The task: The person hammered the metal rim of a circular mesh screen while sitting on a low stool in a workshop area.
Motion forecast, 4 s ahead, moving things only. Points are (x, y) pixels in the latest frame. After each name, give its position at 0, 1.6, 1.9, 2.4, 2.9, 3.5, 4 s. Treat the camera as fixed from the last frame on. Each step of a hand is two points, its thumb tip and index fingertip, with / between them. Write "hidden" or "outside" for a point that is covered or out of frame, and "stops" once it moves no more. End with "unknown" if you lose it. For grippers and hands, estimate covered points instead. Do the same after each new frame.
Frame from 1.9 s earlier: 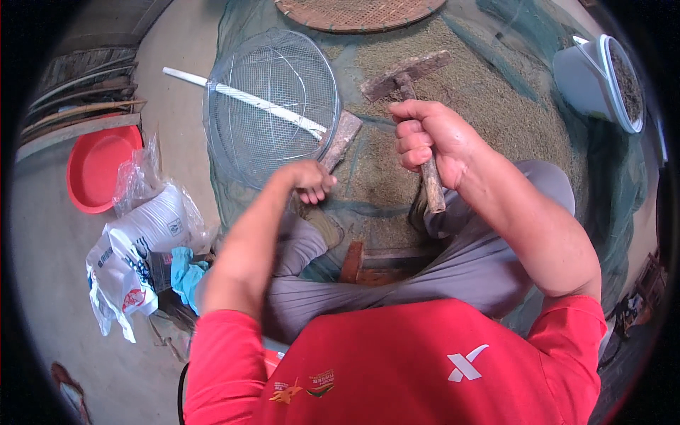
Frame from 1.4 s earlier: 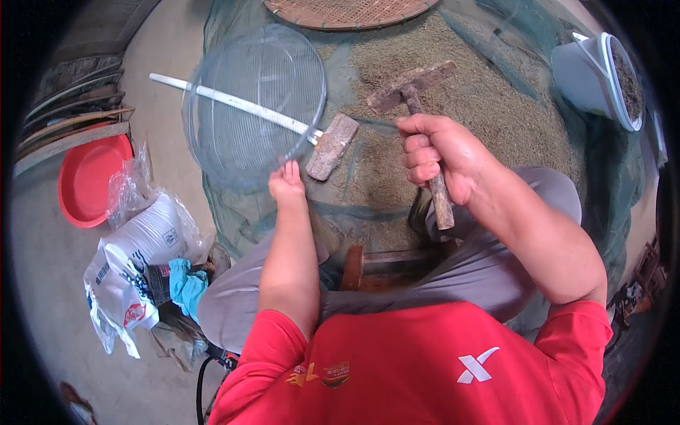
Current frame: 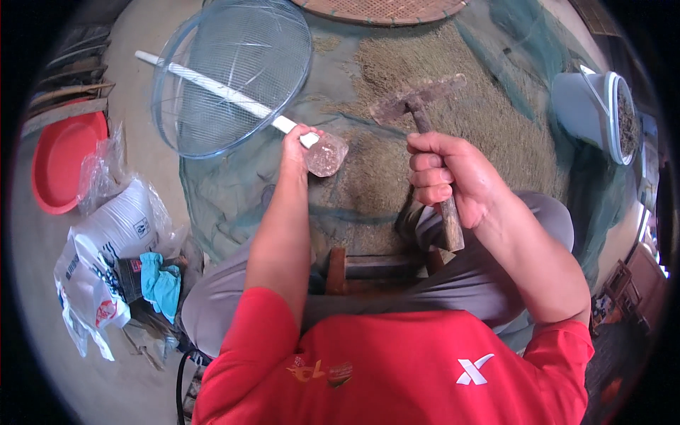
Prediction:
round wire mesh sieve: (234, 76) (237, 109) (267, 124) (256, 109) (225, 97) (236, 109) (239, 120)
small wooden-handled hammer: (423, 125) (419, 118) (434, 126) (426, 121) (397, 138) (386, 153) (399, 146)
white-handled sledgehammer: (255, 108) (239, 103) stops
left hand: (305, 127)/(304, 127) (232, 143)/(237, 132) (276, 163)/(279, 160) (241, 147)/(249, 141) (195, 127)/(205, 111) (221, 160)/(241, 144) (213, 176)/(241, 163)
right hand: (414, 139)/(431, 150) (395, 122)/(412, 133) (411, 137)/(431, 149) (404, 133)/(424, 144) (391, 166)/(397, 186) (381, 161)/(385, 180) (391, 151)/(398, 170)

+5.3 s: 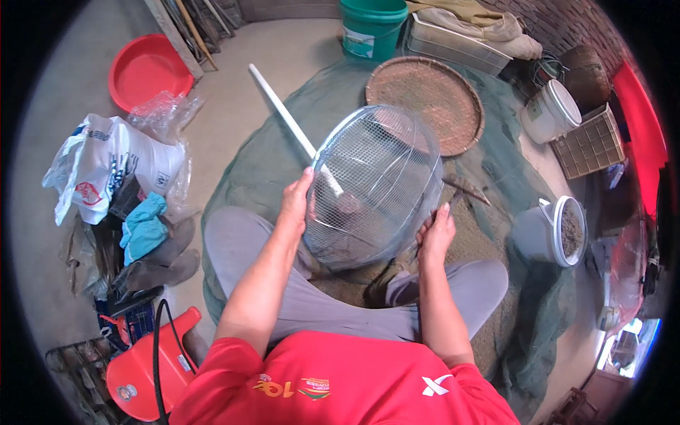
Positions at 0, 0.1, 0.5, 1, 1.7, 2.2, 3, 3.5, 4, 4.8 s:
round wire mesh sieve: (373, 186) (375, 185) (340, 136) (272, 122) (316, 165) (306, 155) (289, 179) (271, 155) (265, 112) (301, 135)
small wooden-handled hammer: (450, 204) (454, 198) (463, 192) (467, 195) (422, 205) (388, 218) (395, 223) (411, 209) (439, 180) (446, 190)
left hand: (305, 167)/(317, 179) (309, 162)/(320, 174) (275, 49)/(282, 70) (318, 41)/(283, 40) (349, 172)/(344, 155) (308, 177)/(309, 172) (248, 233)/(256, 238) (226, 190)/(238, 192) (218, 144)/(231, 149) (238, 90)/(233, 106)
right hand: (446, 203)/(435, 217) (446, 201)/(434, 213) (456, 197)/(439, 206) (463, 198)/(449, 205) (415, 207)/(407, 219) (383, 224)/(381, 240) (392, 228)/(392, 241) (412, 210)/(408, 225) (436, 184)/(434, 201) (445, 180)/(439, 193)

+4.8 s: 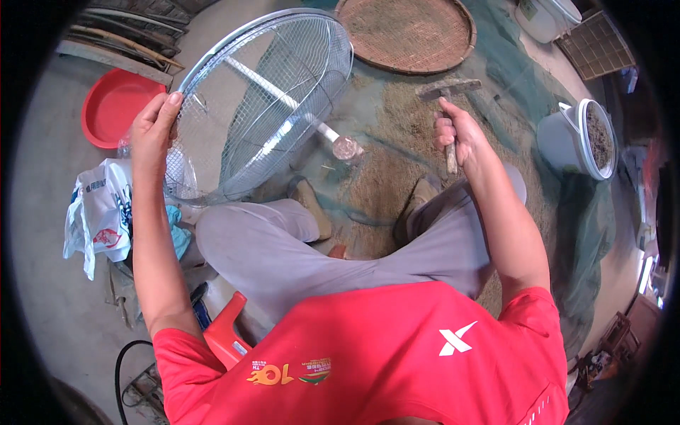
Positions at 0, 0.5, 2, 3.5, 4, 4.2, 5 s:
round wire mesh sieve: (260, 104) (309, 135) (303, 12) (320, 34) (317, 43) (324, 45) (359, 16)
small wooden-handled hammer: (446, 109) (422, 136) (418, 119) (438, 90) (430, 89) (427, 89) (403, 92)
left hand: (175, 96)/(179, 112) (304, 177)/(285, 177) (282, 151)/(270, 107) (278, 139)/(271, 100) (266, 137)/(252, 96) (262, 137)/(251, 97) (285, 125)/(285, 100)
right hand: (441, 98)/(440, 115) (415, 106)/(413, 130) (415, 110)/(411, 108) (435, 94)/(429, 106) (427, 101)/(433, 92) (423, 103)/(426, 93) (397, 108)/(394, 96)

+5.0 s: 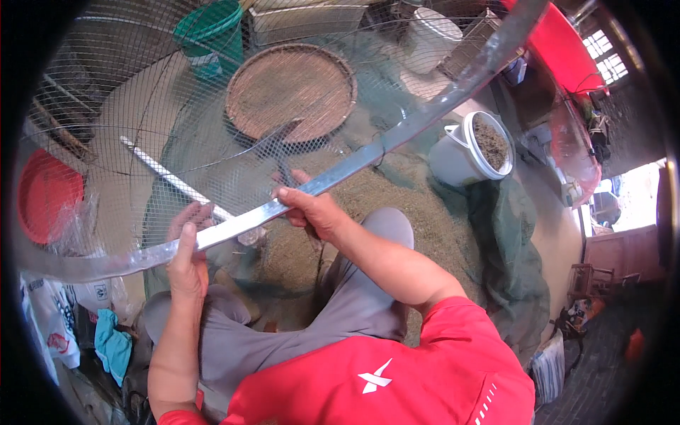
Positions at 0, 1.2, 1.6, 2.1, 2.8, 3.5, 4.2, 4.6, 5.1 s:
round wire mesh sieve: (239, 106) (213, 113) (230, 125) (220, 107) (225, 107) (257, 96) (212, 94) (225, 87) (188, 101)
small wooden-handled hammer: (287, 172) (328, 167) (331, 172) (290, 183) (315, 173) (346, 167) (304, 177) (288, 185) (284, 202)
left hand: (188, 230)/(185, 202) (162, 235)/(162, 209) (143, 231)/(143, 208) (157, 233)/(146, 201) (190, 235)/(195, 216) (150, 248)/(152, 224) (151, 253)/(117, 214) (196, 218)/(187, 191) (168, 223)/(165, 193)
right hand: (283, 190)/(281, 177) (326, 164)/(319, 187) (323, 175)/(325, 184) (286, 189)/(284, 195) (310, 178)/(310, 189) (339, 164)/(340, 176) (301, 177)/(303, 185) (286, 189)/(292, 195) (280, 215)/(288, 217)

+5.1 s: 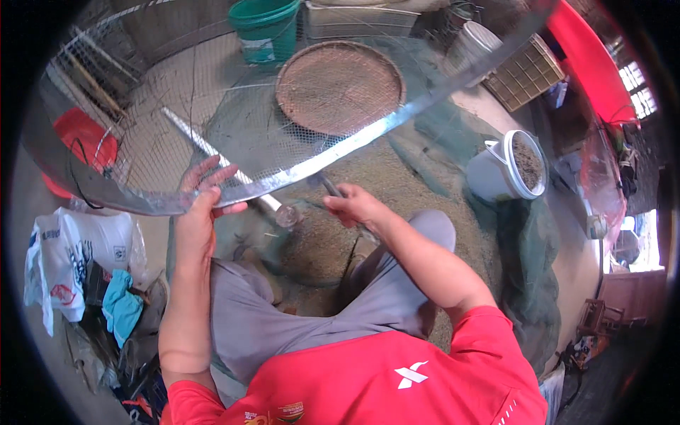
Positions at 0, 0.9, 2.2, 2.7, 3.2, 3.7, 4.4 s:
round wire mesh sieve: (255, 74) (279, 149) (274, 146) (277, 144) (278, 142) (272, 146) (268, 150)
small wooden-handled hammer: (331, 189) (332, 221) (307, 196) (313, 205) (312, 205) (303, 207) (321, 191)
left hand: (216, 188)/(216, 160) (190, 226)/(192, 210) (194, 236)/(195, 221) (198, 236)/(198, 220) (199, 235)/(200, 217) (199, 235)/(200, 219) (195, 239)/(196, 223)
right hand: (326, 200)/(332, 204) (342, 239)/(348, 240) (305, 211)/(312, 217) (312, 212)/(321, 214) (314, 208)/(324, 213) (306, 214)/(315, 215) (318, 206)/(324, 213)

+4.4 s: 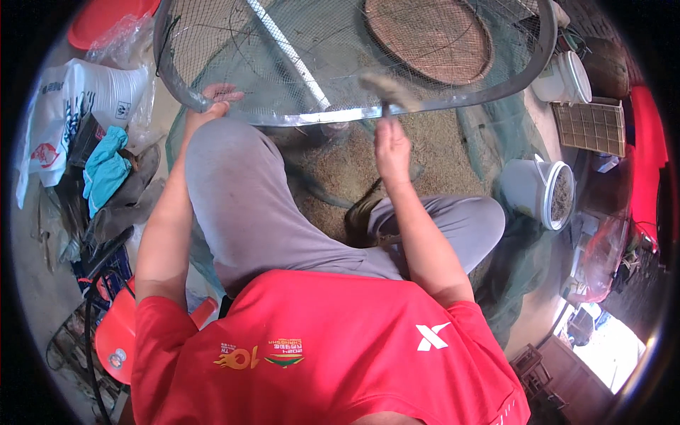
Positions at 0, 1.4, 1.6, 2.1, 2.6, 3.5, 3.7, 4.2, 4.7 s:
round wire mesh sieve: (353, 45) (347, 44) (348, 44) (352, 38) (353, 41) (352, 43) (346, 46) (332, 42) (330, 41)
small wooden-handled hammer: (386, 110) (378, 105) (362, 122) (363, 123) (370, 110) (375, 109) (388, 108) (388, 98) (376, 99)
left hand: (225, 105)/(231, 89) (215, 108)/(219, 90) (220, 104)/(225, 85) (246, 96)/(244, 91) (241, 101)/(241, 98) (238, 102)/(239, 96) (231, 106)/(234, 98) (226, 112)/(227, 105) (226, 109)/(231, 102)
right hand: (377, 124)/(376, 133) (369, 117)/(372, 124) (362, 130)/(369, 139) (361, 129)/(367, 140) (367, 125)/(369, 136) (374, 116)/(375, 130) (374, 122)/(374, 131) (381, 114)/(378, 126) (367, 116)/(371, 128)

